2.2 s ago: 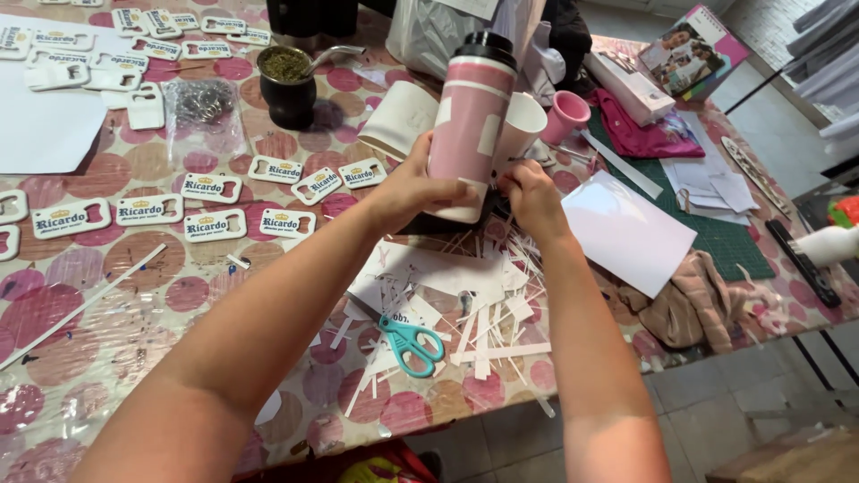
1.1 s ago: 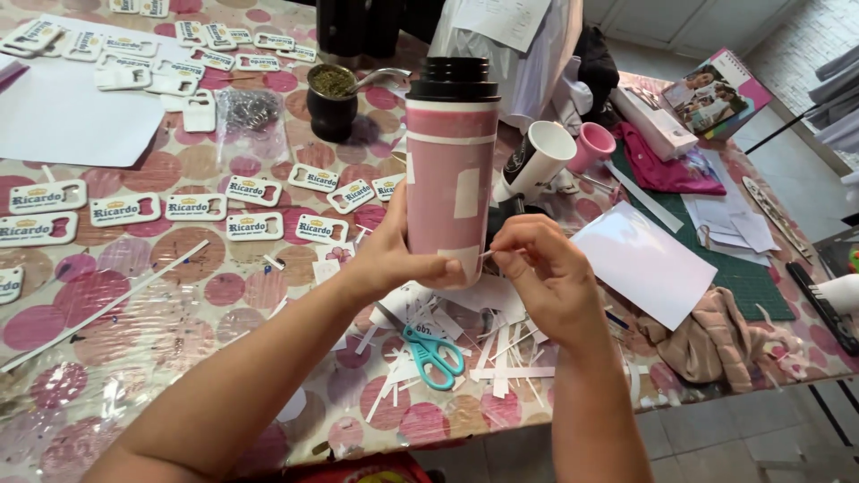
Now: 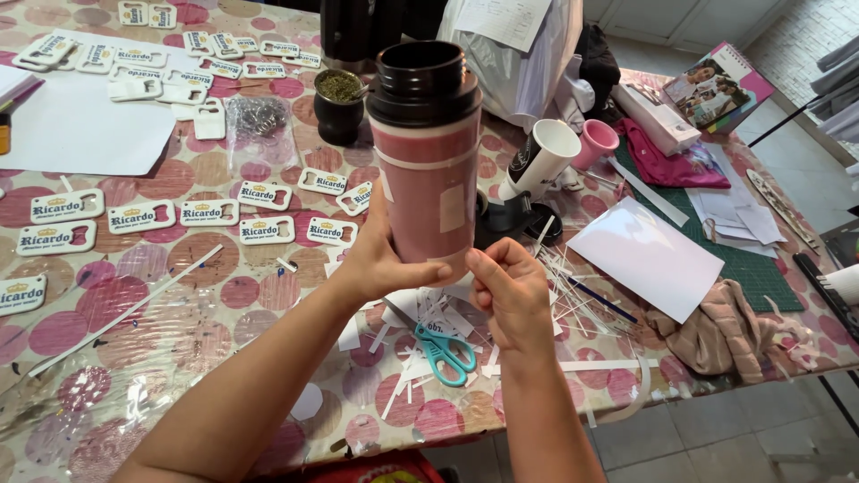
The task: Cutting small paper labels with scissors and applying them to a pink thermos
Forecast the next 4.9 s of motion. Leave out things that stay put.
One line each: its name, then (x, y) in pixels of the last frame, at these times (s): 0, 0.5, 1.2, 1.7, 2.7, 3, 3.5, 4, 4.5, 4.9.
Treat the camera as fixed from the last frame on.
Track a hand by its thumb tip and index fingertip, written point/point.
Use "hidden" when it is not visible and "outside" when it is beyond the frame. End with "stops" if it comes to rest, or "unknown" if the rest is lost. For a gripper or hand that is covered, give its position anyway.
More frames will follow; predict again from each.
pink thermos: (427, 168) (397, 162) (316, 161) (263, 189) (237, 200) (247, 201) (241, 203) (251, 203) (251, 202) (250, 196)
round white paper label: hidden hidden (363, 222) (266, 265) (266, 276) (272, 278) (267, 278) (274, 276) stops
left hand: (443, 273)/(410, 178) (418, 260)/(399, 183) (316, 250)/(332, 173) (206, 212)/(318, 198) (211, 255)/(245, 192) (220, 256)/(254, 191) (227, 250)/(239, 194) (235, 249)/(248, 193) (242, 244)/(247, 192) (253, 242)/(240, 192)
right hand: (473, 250)/(481, 263) (439, 262)/(459, 266) (347, 284)/(391, 245) (254, 324)/(327, 297) (272, 292)/(293, 264) (281, 291)/(296, 275) (278, 289)/(308, 259) (300, 263)/(317, 253) (308, 271)/(317, 284) (283, 279)/(298, 259)

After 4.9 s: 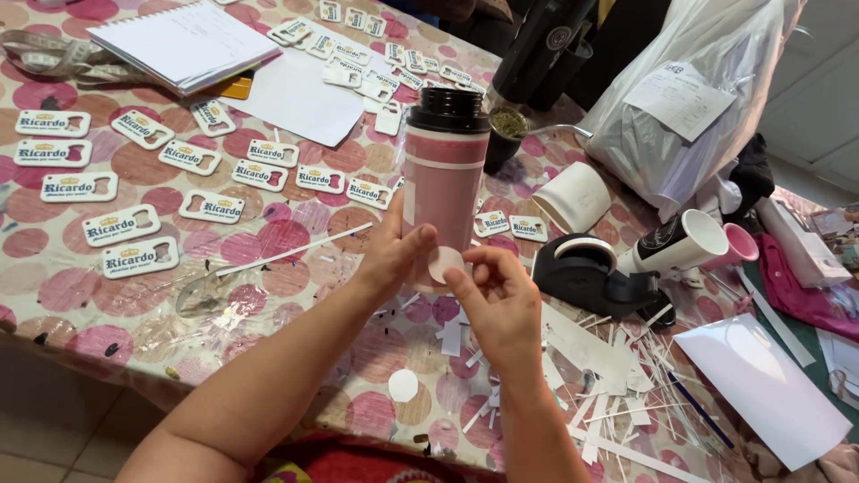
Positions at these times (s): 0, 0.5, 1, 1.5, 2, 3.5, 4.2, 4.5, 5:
round white paper label: (446, 264) (426, 285) (462, 252) (455, 252) (476, 255) (443, 255) (445, 259) (445, 255) (448, 251)
left hand: (436, 233)/(431, 188) (429, 238)/(431, 191) (409, 211)/(436, 179) (408, 205)/(437, 178) (425, 199)/(434, 175) (427, 200)/(435, 178) (458, 254)/(426, 188) (442, 227)/(428, 186) (460, 264)/(425, 186)
right hand: (449, 272)/(464, 260) (423, 304)/(428, 307) (486, 268)/(486, 262) (465, 252)/(469, 251) (489, 250)/(492, 247) (459, 246)/(456, 239) (460, 243)/(458, 238) (459, 244)/(461, 239) (464, 241)/(465, 235)

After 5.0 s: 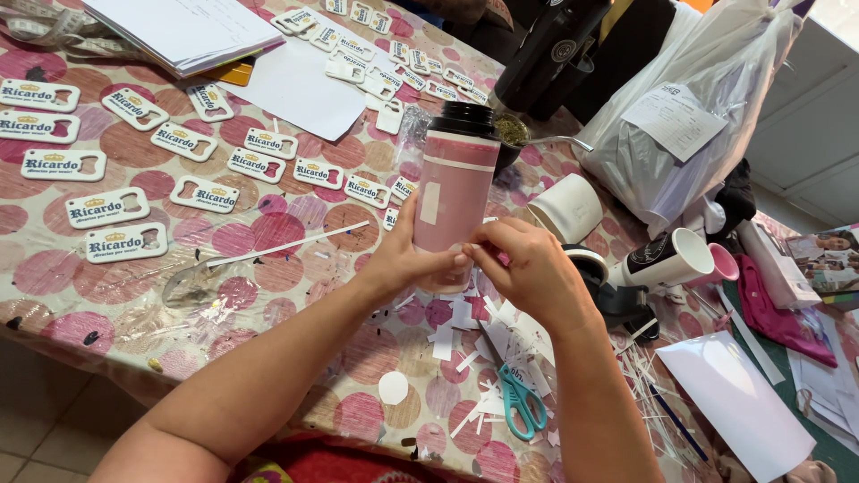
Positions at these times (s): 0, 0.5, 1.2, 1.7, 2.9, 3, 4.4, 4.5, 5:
pink thermos: (454, 199) (462, 192) (464, 197) (460, 196) (463, 206) (461, 207) (436, 216) (434, 212) (430, 208)
round white paper label: (455, 255) (465, 272) (476, 260) (467, 260) (462, 263) (456, 264) (432, 260) stops
left hand: (467, 269)/(434, 188) (471, 288)/(439, 183) (467, 283)/(436, 186) (468, 265)/(440, 189) (459, 248)/(448, 191) (459, 251)/(449, 196) (445, 224)/(428, 196) stops
right hand: (472, 246)/(474, 240) (479, 266)/(476, 272) (473, 258)/(501, 233) (485, 236)/(502, 225) (519, 229)/(508, 225) (515, 234)/(507, 228) (522, 352)/(521, 336) (512, 352)/(511, 332) (510, 344)/(515, 349)

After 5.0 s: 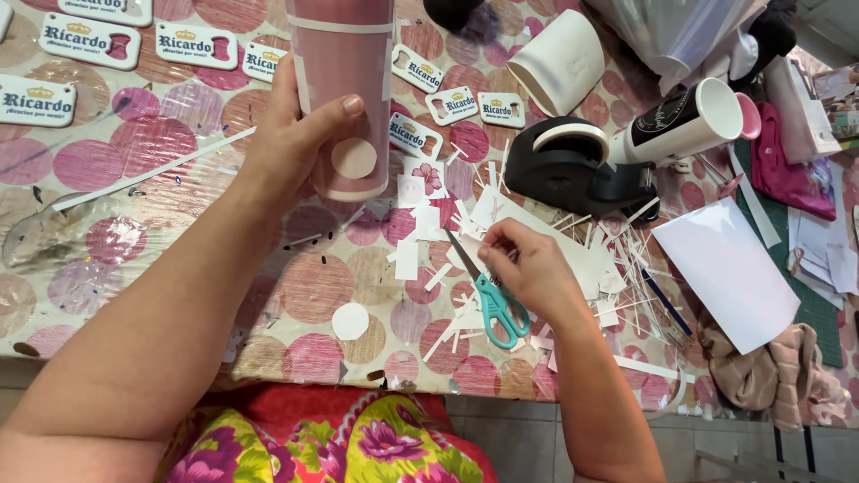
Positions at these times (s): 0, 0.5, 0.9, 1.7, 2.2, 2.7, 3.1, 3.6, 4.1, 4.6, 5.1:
pink thermos: (344, 83) (356, 95) (353, 94) (360, 91) (378, 113) (394, 130) (354, 96) (363, 90) (387, 106) (385, 105) (315, 85)
round white paper label: (353, 158) (361, 168) (360, 169) (369, 175) (378, 193) (388, 210) (329, 168) (322, 158) hidden hidden hidden
small rectangular paper label: hidden hidden hidden (474, 164) (382, 132) (407, 136) (514, 124) (440, 155) (396, 179) (395, 179) (339, 180)
white paper scrap: (472, 225) (501, 218) (430, 223) hidden hidden hidden hidden hidden hidden hidden hidden
left hand: (358, 102)/(333, 57) (367, 112)/(350, 71) (364, 111)/(347, 71) (362, 114)/(345, 58) (371, 112)/(376, 58) (399, 158)/(381, 80) (326, 100)/(379, 91) (321, 80)/(381, 87) (383, 159)/(372, 67) (393, 187)/(369, 70) (249, 144)/(373, 100)
right hand: (480, 251)/(487, 257) (521, 227)/(523, 208) (428, 247)/(425, 217) (487, 160)/(503, 139) (361, 161)/(389, 174) (430, 154)/(469, 126) (533, 146)/(542, 125) (470, 166)/(480, 141) (422, 178)/(450, 160) (406, 179)/(443, 165) (397, 205)/(443, 159)

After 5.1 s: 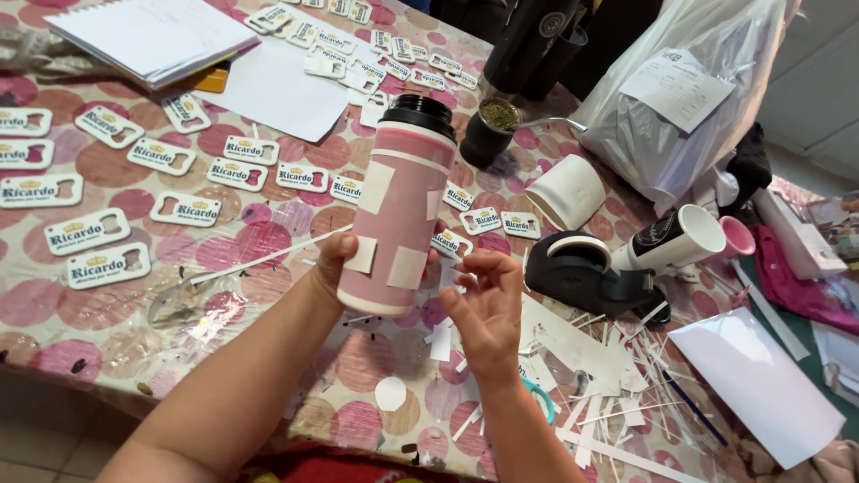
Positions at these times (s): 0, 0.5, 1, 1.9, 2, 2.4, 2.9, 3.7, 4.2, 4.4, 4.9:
pink thermos: (399, 208) (451, 227) (632, 232) (679, 269) (677, 270) (682, 272) (676, 271) (598, 273) (533, 257) (513, 253) (508, 246)
small rectangular paper label: (407, 268) (437, 286) (618, 275) (681, 298) (679, 301) (679, 303) (673, 300) (580, 329) (522, 310) (502, 301) (497, 299)
short strip of tape: hidden hidden hidden hidden hidden hidden hidden (661, 291) (595, 272) (575, 266) (567, 260)
left hand: (356, 242)/(432, 218) (441, 282)/(458, 222) (637, 270)/(623, 216) (701, 294)/(663, 260) (701, 297)/(662, 259) (705, 303)/(667, 260) (699, 295)/(668, 254) (574, 303)/(588, 239) (516, 297)/(516, 229) (501, 306)/(494, 226) (498, 313)/(490, 223)
right hand: (444, 290)/(478, 259) (595, 252)/(624, 234) (628, 265)/(624, 264) (672, 286)/(664, 277) (665, 286)/(655, 274) (656, 291)/(663, 276) (665, 283)/(665, 285) (591, 332)/(651, 292) (526, 311)/(589, 274) (509, 307)/(572, 270) (500, 307)/(561, 262)

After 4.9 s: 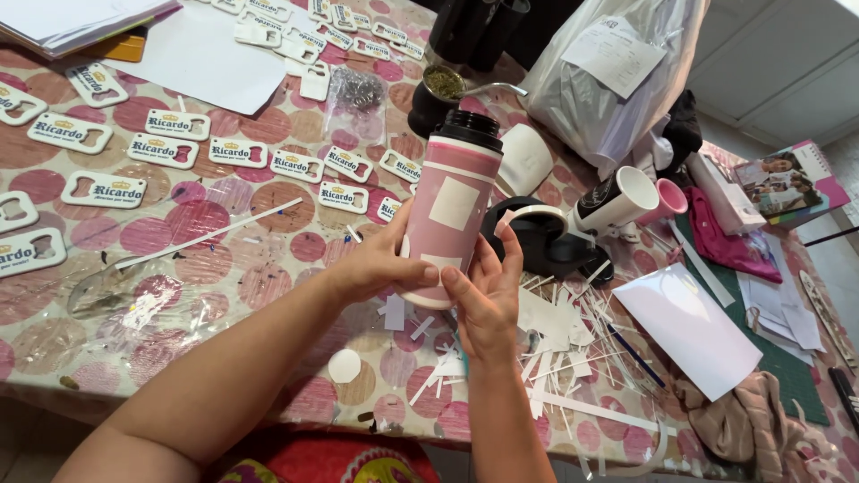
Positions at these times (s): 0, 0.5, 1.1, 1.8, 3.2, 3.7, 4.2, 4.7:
pink thermos: (448, 211) (450, 212) (451, 214) (439, 197) (415, 179) (413, 173) (419, 175) (420, 173)
small rectangular paper label: (440, 264) (439, 270) (444, 264) (437, 254) (431, 228) (430, 229) (430, 239) (427, 241)
short strip of tape: (505, 221) (506, 222) (506, 223) (512, 260) (468, 217) (455, 237) (444, 227) (440, 231)
left hand: (440, 277)/(430, 190) (441, 288)/(434, 189) (446, 277)/(433, 192) (433, 259)/(417, 177) (433, 233)/(391, 159) (430, 239)/(386, 155) (433, 245)/(383, 148) (432, 247)/(378, 150)
right hand: (442, 271)/(501, 224) (441, 277)/(505, 225) (448, 268)/(504, 225) (515, 269)/(516, 260) (436, 233)/(477, 206) (467, 238)/(464, 237) (446, 233)/(443, 239) (442, 229)/(441, 242)

